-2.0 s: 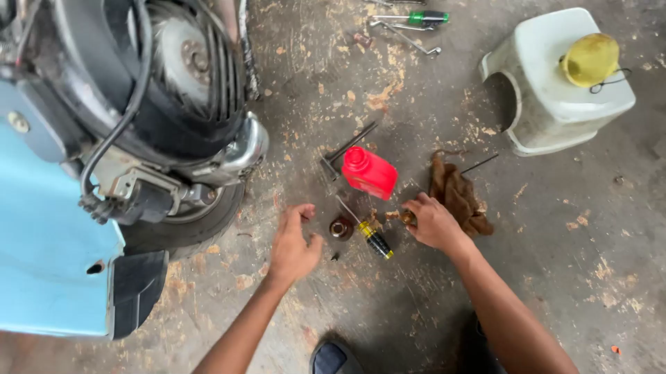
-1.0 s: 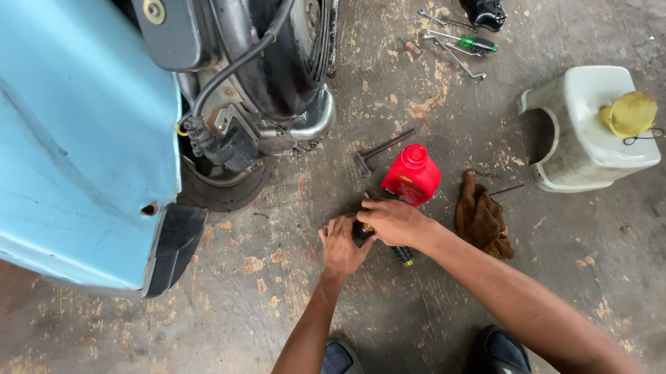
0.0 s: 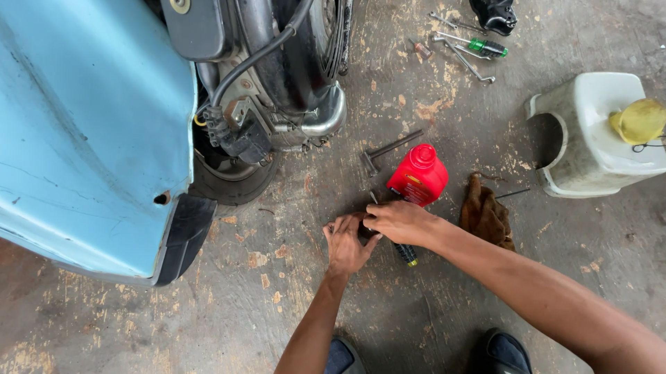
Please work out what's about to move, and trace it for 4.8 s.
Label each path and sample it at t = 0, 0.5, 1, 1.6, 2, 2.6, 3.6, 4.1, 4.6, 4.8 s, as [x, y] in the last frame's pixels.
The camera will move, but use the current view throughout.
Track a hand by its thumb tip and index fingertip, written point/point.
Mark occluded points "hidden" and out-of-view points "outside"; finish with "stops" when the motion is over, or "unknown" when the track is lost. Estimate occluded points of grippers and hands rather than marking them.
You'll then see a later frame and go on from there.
small brown squeeze bottle: [365, 232] [365, 233] [364, 231] [367, 238] [368, 237] [368, 232] [372, 232] [388, 233] [389, 241] [390, 239]
yellow nozzle cap: hidden hidden hidden hidden hidden hidden [388, 208] [403, 223] [405, 233] [404, 228]
left hand: [376, 237]/[363, 217] [375, 235]/[363, 221] [374, 236]/[364, 219] [380, 235]/[371, 218] [381, 233]/[372, 219] [378, 232]/[371, 215] [388, 233]/[375, 207] [396, 241]/[388, 213] [402, 250]/[395, 220] [402, 251]/[396, 217]
right hand: [385, 227]/[374, 221] [380, 229]/[377, 221] [376, 234]/[386, 228] [381, 229]/[377, 223] [384, 226]/[386, 223] [380, 234]/[390, 226] [376, 223]/[386, 210] [399, 238]/[401, 226] [408, 249]/[399, 221] [407, 241]/[409, 223]

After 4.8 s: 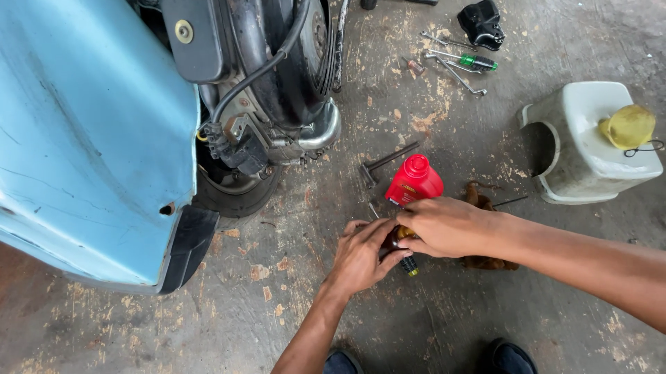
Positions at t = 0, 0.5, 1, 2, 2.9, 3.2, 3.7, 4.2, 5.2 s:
small brown squeeze bottle: [390, 243] [389, 238] [389, 238] [391, 241] [380, 247] [385, 242] [358, 228] [353, 199] [343, 175]
yellow nozzle cap: [404, 233] [402, 226] [404, 224] [405, 229] hidden hidden [358, 199] [329, 176] [313, 161]
left hand: [403, 255]/[396, 222] [397, 250]/[391, 221] [396, 250]/[391, 222] [401, 250]/[396, 224] [393, 255]/[390, 232] [396, 246]/[384, 222] [366, 223]/[353, 201] [345, 190]/[344, 190] [321, 180]/[342, 182]
right hand: [407, 244]/[408, 228] [417, 234]/[399, 220] [419, 234]/[402, 224] [418, 237]/[402, 222] [408, 238]/[399, 226] [406, 243]/[414, 231] [384, 221]/[370, 167] [349, 214]/[354, 185] [335, 192]/[355, 164]

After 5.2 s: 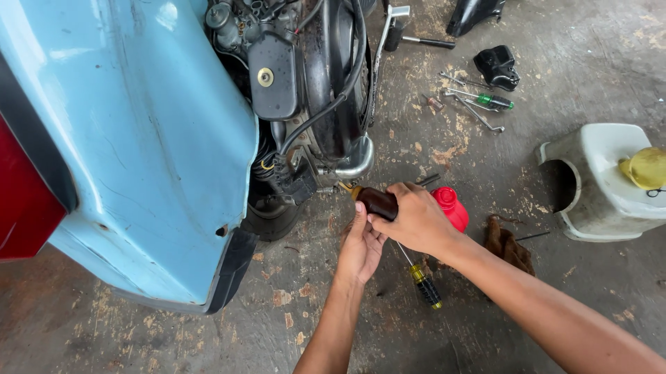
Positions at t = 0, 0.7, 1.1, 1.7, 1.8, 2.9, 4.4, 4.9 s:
left hand: [357, 207]/[376, 210] [364, 206]/[383, 202] [364, 208]/[383, 203] [365, 207]/[381, 202] [366, 208]/[380, 203] [367, 202]/[380, 211] stops
right hand: [374, 221]/[390, 194] [379, 218]/[397, 198] [382, 216]/[392, 197] [382, 215]/[394, 204] [382, 213]/[394, 205] [381, 210]/[398, 216] [379, 212]/[390, 200] [381, 201]/[394, 212]

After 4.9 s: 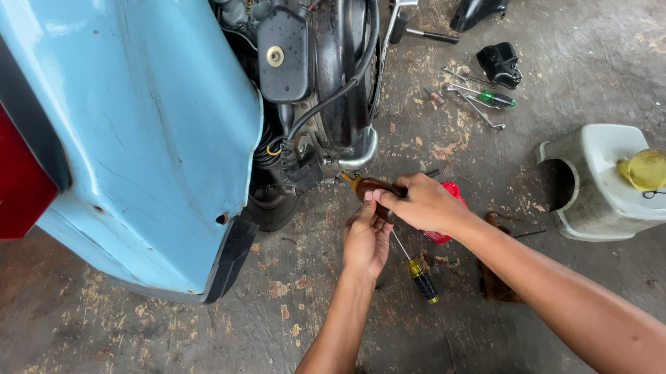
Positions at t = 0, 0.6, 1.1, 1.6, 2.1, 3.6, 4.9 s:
right hand: [382, 197]/[394, 208] [378, 200]/[390, 206] [376, 203]/[376, 191] [383, 195]/[392, 209] [379, 188]/[390, 211] [382, 196]/[390, 196] [372, 200]/[388, 203]

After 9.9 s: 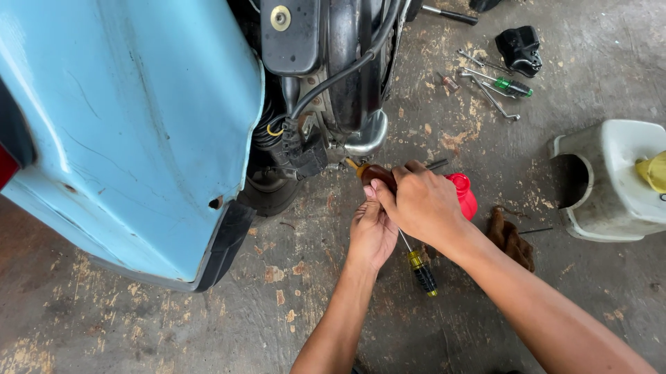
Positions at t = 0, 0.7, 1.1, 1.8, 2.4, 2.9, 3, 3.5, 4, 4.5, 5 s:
small brown squeeze bottle: [381, 180] [384, 182] [385, 206] [377, 232] [384, 237] [389, 242] [390, 244] [390, 242] [392, 243] [389, 245] [389, 250]
yellow nozzle cap: [357, 167] [358, 169] [365, 183] [385, 214] [394, 230] [401, 233] [404, 235] [414, 239] [408, 240] [405, 241] [405, 247]
left hand: [367, 191]/[388, 188] [373, 189]/[393, 188] [379, 204]/[393, 208] [390, 239]/[376, 213] [392, 249]/[381, 220] [398, 250]/[390, 226] [398, 254]/[391, 229] [394, 251]/[391, 226] [395, 253]/[394, 225] [395, 258]/[389, 229] [398, 262]/[389, 233]
right hand: [380, 187]/[398, 185] [386, 188]/[400, 185] [386, 221]/[391, 203] [395, 241]/[398, 218] [387, 241]/[397, 225] [392, 242]/[405, 232] [395, 245]/[406, 233] [407, 253]/[413, 228] [407, 250]/[412, 237] [406, 251]/[410, 241] [406, 257]/[408, 239]

